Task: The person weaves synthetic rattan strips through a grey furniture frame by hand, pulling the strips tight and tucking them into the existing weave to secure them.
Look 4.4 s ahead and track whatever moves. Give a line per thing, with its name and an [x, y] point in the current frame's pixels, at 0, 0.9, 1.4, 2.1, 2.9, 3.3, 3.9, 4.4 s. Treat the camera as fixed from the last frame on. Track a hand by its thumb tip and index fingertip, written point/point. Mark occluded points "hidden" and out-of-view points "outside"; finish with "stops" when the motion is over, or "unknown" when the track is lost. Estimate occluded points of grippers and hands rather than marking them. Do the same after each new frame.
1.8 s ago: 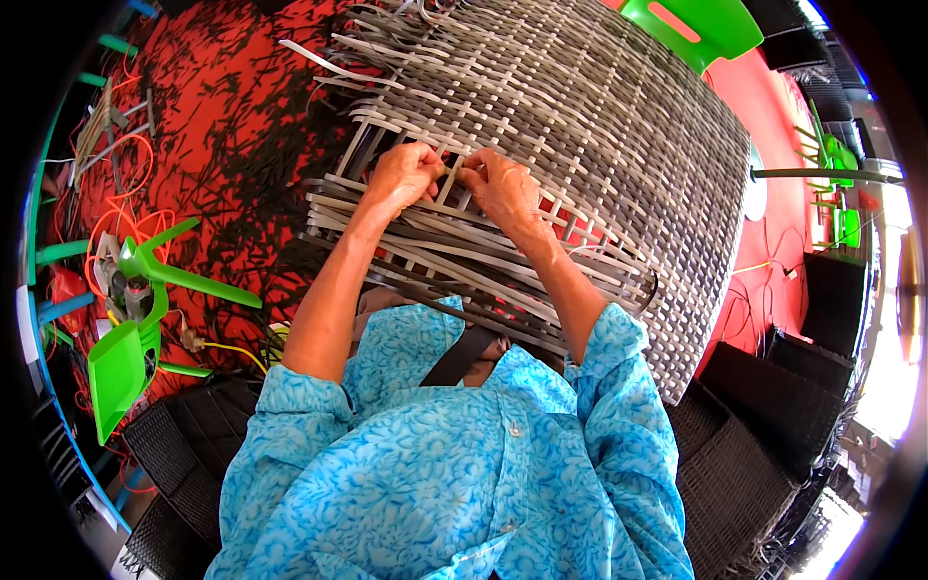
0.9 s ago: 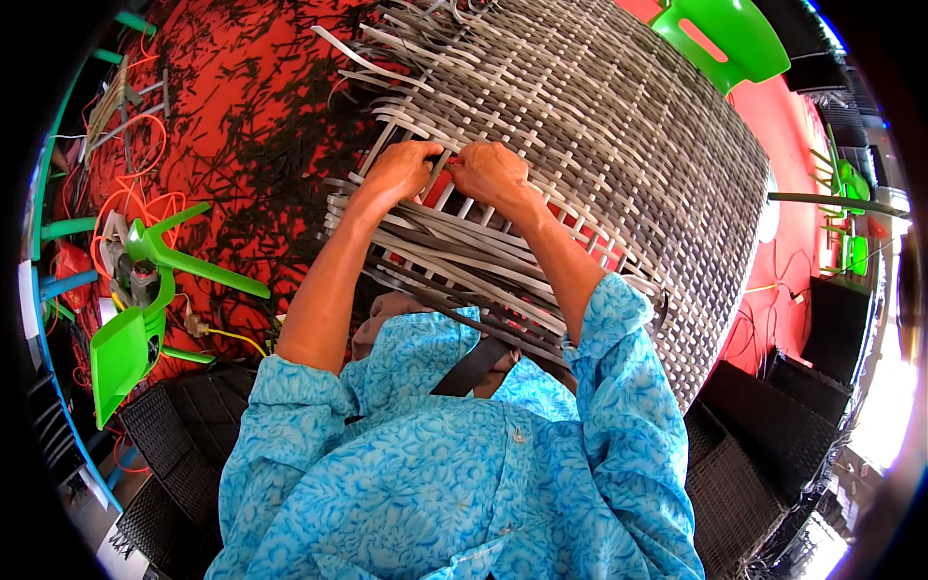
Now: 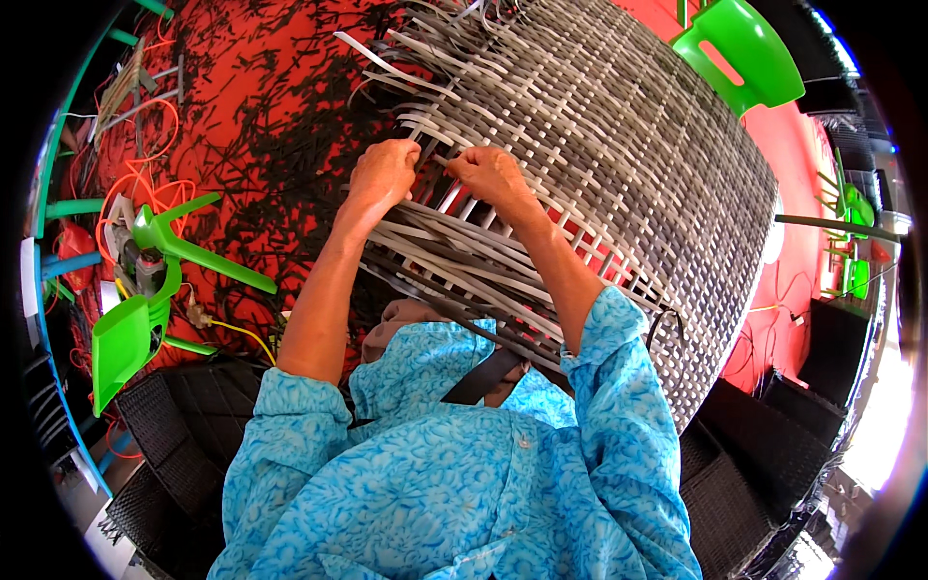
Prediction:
grey synthetic rattan strip: [435, 158] [485, 178] [485, 195] [560, 242] [662, 302] [669, 303] [630, 273] [641, 287]
left hand: [415, 149]/[418, 148] [350, 77]/[350, 77] [296, 64]/[289, 75] [406, 138]/[408, 114] [659, 304]/[656, 297] [659, 295]/[666, 294] [604, 247]/[604, 243] [628, 277]/[634, 271]
right hand: [448, 159]/[453, 170] [489, 259]/[491, 237] [604, 342]/[608, 329] [661, 337]/[667, 328] [667, 310]/[674, 298] [671, 309]/[677, 302] [668, 301]/[663, 298] [664, 302]/[657, 299]

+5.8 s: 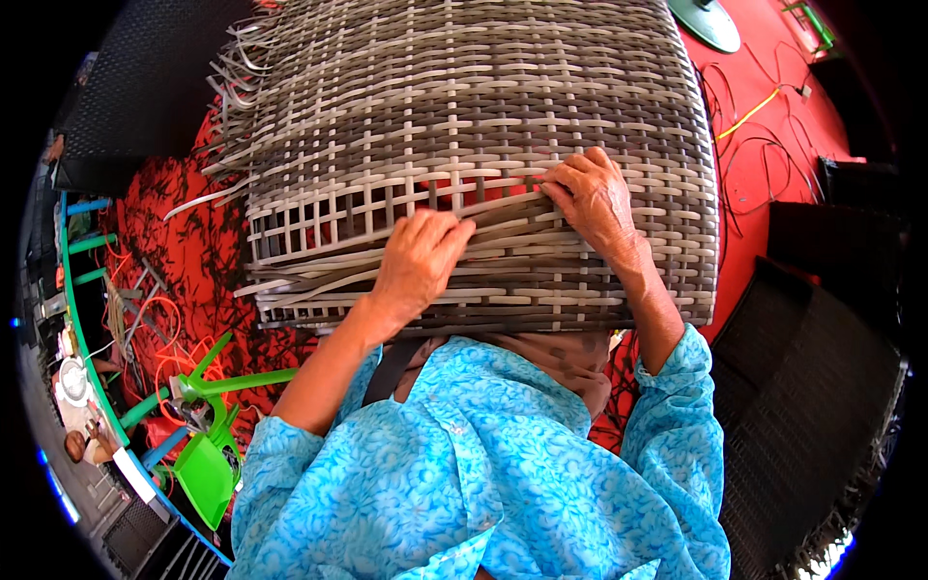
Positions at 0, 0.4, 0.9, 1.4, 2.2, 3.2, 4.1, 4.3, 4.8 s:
grey synthetic rattan strip: [478, 207] [399, 228] [371, 223] [388, 201] [403, 196] hidden hidden hidden hidden
grey synthetic rattan strip: hidden hidden hidden hidden hidden hidden hidden [409, 216] [513, 197]
left hand: [457, 241]/[470, 223] [332, 256]/[322, 244] [255, 227]/[255, 242] [221, 212]/[220, 214] [260, 209]/[252, 213] [431, 229]/[399, 191] [328, 224]/[297, 204] [351, 222]/[345, 212] [486, 192]/[477, 191]
right hand: [551, 184]/[554, 177] [554, 177]/[558, 173] [559, 178]/[563, 171] [559, 178]/[559, 166] [529, 218]/[532, 200] [509, 227]/[517, 193] [518, 225]/[525, 189] [510, 221]/[519, 182] [507, 246]/[508, 217]

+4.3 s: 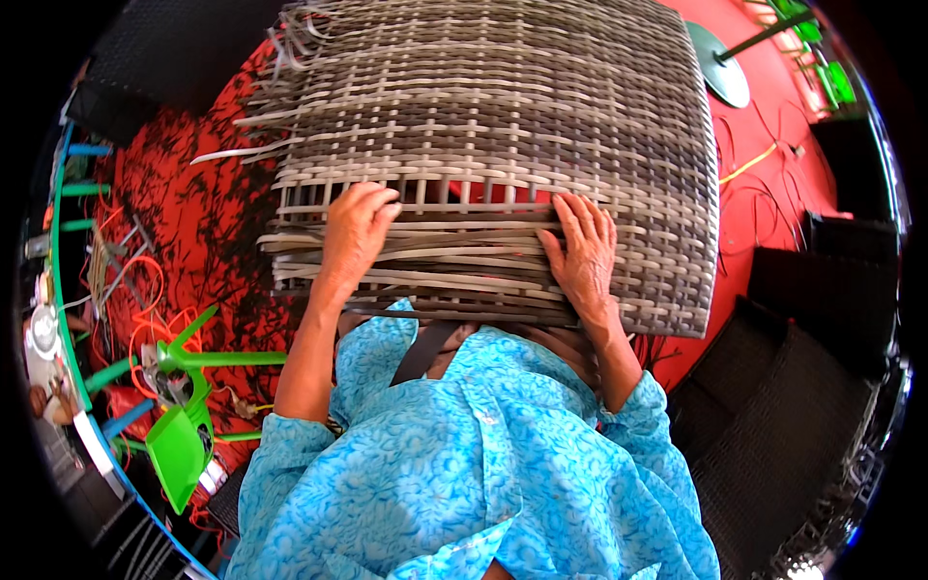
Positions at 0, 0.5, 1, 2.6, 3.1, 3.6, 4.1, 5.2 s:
grey synthetic rattan strip: [457, 207] [554, 208] [513, 188] [615, 319] [610, 319] [605, 310] [604, 310] [616, 321]
left hand: [399, 202]/[395, 192] [532, 199]/[523, 197] [430, 177]/[433, 171] [586, 271]/[603, 233] [576, 284]/[597, 252] [541, 211]/[542, 202] [534, 200]/[530, 195] [503, 192]/[496, 195]
right hand: [547, 229]/[563, 195] [542, 251]/[548, 224] [540, 251]/[547, 225] [744, 245]/[742, 232] [622, 205]/[625, 208] [606, 202]/[611, 205] [594, 202]/[595, 197] [538, 189]/[550, 197]

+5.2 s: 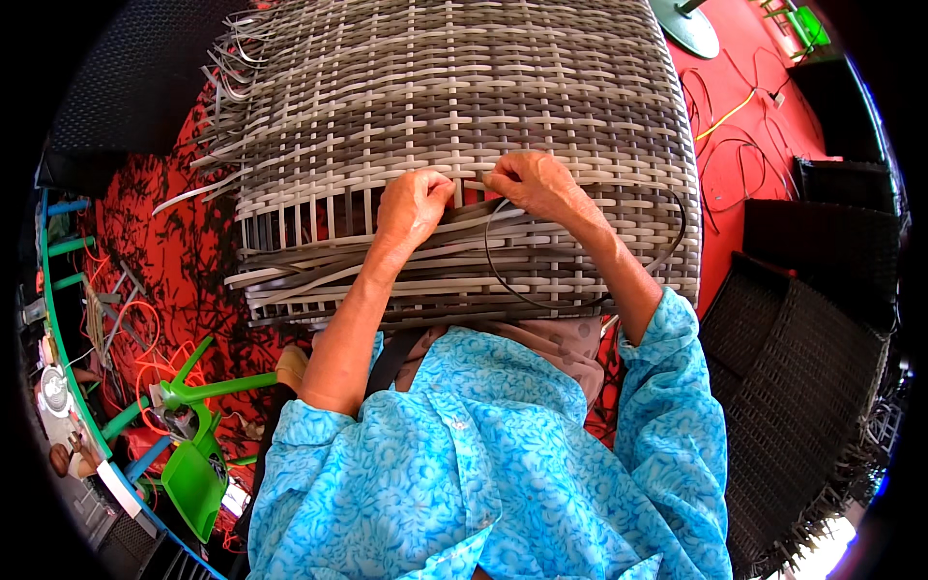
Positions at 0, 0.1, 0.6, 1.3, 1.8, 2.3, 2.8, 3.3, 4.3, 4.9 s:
grey synthetic rattan strip: [594, 302] [593, 301] [583, 299] [643, 275] [643, 274] [639, 273] [636, 277] [624, 264] [615, 251] [537, 187]
left hand: [452, 183]/[447, 188] [451, 182]/[447, 189] [450, 184]/[449, 181] [452, 183]/[453, 186] [458, 182]/[455, 189] [449, 180]/[450, 179] [442, 177]/[441, 183] [408, 174]/[411, 178] [379, 174]/[384, 180] [371, 187]/[379, 186]
right hand: [488, 174]/[504, 180] [486, 175]/[503, 181] [476, 177]/[486, 177] [503, 159]/[503, 169] [490, 165]/[499, 172] [476, 171]/[485, 178] [472, 175]/[477, 177] [444, 171]/[443, 164] [418, 174]/[420, 164] [400, 190]/[411, 191]

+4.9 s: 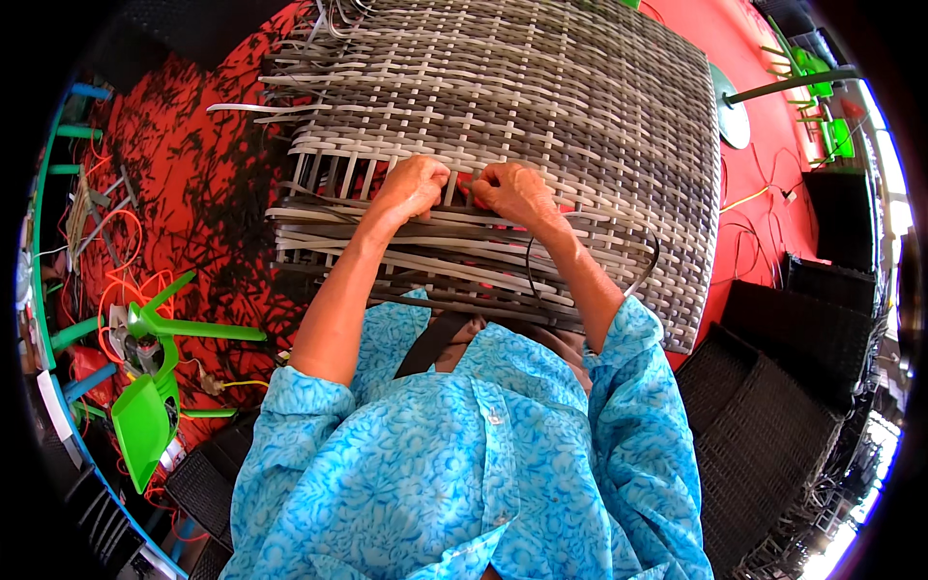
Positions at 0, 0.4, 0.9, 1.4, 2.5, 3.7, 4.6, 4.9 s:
grey synthetic rattan strip: [594, 220] [581, 217] [562, 215] [542, 217] [366, 158] [299, 158] [316, 168] [312, 168]
left hand: [447, 170]/[449, 172] [430, 161]/[426, 169] [405, 167]/[410, 170] [386, 150]/[384, 161] [352, 149]/[350, 160] [290, 146]/[292, 152] [309, 179]/[303, 167] [309, 181]/[305, 167]
right hand: [475, 183]/[479, 187] [471, 171]/[470, 169] [440, 169]/[450, 181] [426, 165]/[428, 159] [377, 159]/[379, 149] [328, 158]/[332, 157] [327, 164]/[341, 173] [326, 162]/[340, 173]

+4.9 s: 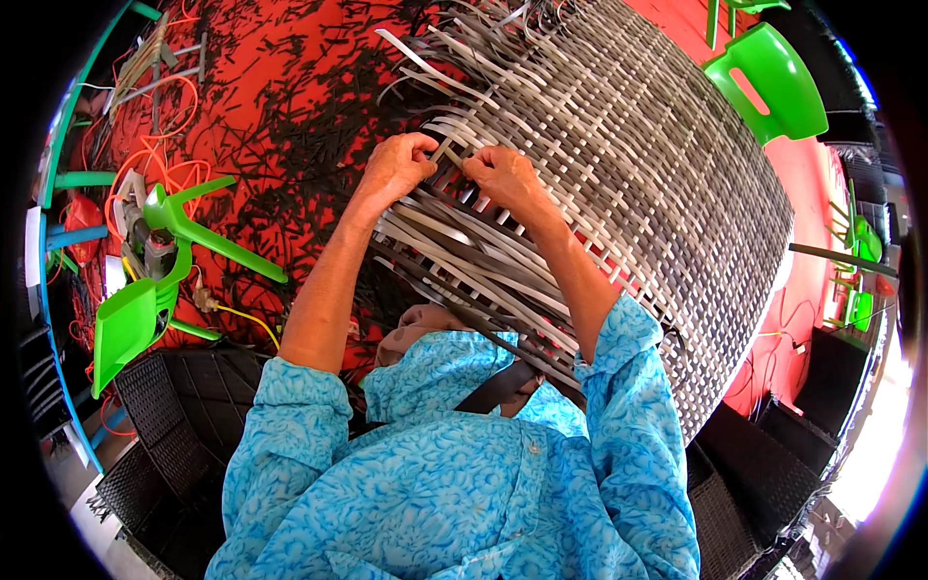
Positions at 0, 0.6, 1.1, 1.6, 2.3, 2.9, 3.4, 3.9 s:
grey synthetic rattan strip: [451, 155] [453, 145] [484, 163] [568, 266] [572, 257] [529, 209] [580, 241] [606, 248]
left hand: [435, 163]/[433, 144] [421, 102]/[416, 109] [355, 54]/[356, 81] [402, 117]/[405, 115] [391, 103]/[387, 101] [356, 76]/[349, 75] [395, 95]/[379, 85] [635, 290]/[640, 288]
right hand: [467, 157]/[472, 173] [465, 202]/[467, 180] [488, 281]/[492, 245] [641, 360]/[651, 349] [665, 327]/[665, 326] [658, 314]/[662, 311] stops

